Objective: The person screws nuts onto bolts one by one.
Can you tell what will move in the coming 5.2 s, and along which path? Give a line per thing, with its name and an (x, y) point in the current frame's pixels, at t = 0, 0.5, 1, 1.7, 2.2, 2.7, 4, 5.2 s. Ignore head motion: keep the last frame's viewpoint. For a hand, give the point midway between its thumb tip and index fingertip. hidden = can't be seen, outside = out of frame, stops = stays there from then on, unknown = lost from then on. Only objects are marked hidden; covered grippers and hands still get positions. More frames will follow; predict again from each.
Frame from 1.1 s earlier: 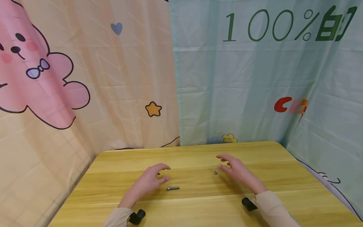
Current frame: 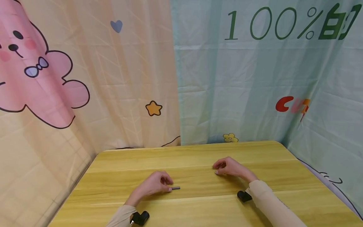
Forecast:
silver metal bolt: (175, 189) (174, 189) (174, 188) (175, 185) (175, 179) (174, 173) (176, 169) (177, 162)
small silver hex nut: (216, 173) (216, 173) (216, 172) (216, 172) (216, 171) (215, 169) (214, 163) (204, 161)
left hand: (171, 188) (170, 191) (170, 190) (170, 188) (170, 181) (168, 176) (171, 171) (172, 165)
right hand: (213, 171) (214, 173) (214, 174) (214, 174) (214, 173) (213, 171) (211, 163) (202, 163)

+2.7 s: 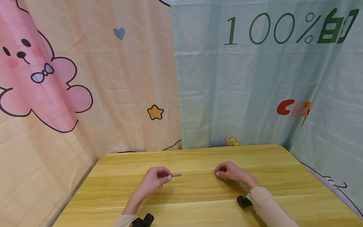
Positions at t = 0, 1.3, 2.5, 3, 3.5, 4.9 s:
silver metal bolt: (175, 176) (177, 172) (178, 165) (180, 165) (184, 165) (187, 164)
small silver hex nut: (217, 173) (215, 166) (205, 164) (203, 163) (198, 164) (194, 164)
left hand: (169, 179) (172, 175) (173, 168) (176, 167) (179, 167) (182, 165)
right hand: (215, 175) (213, 167) (204, 166) (201, 165) (196, 165) (192, 165)

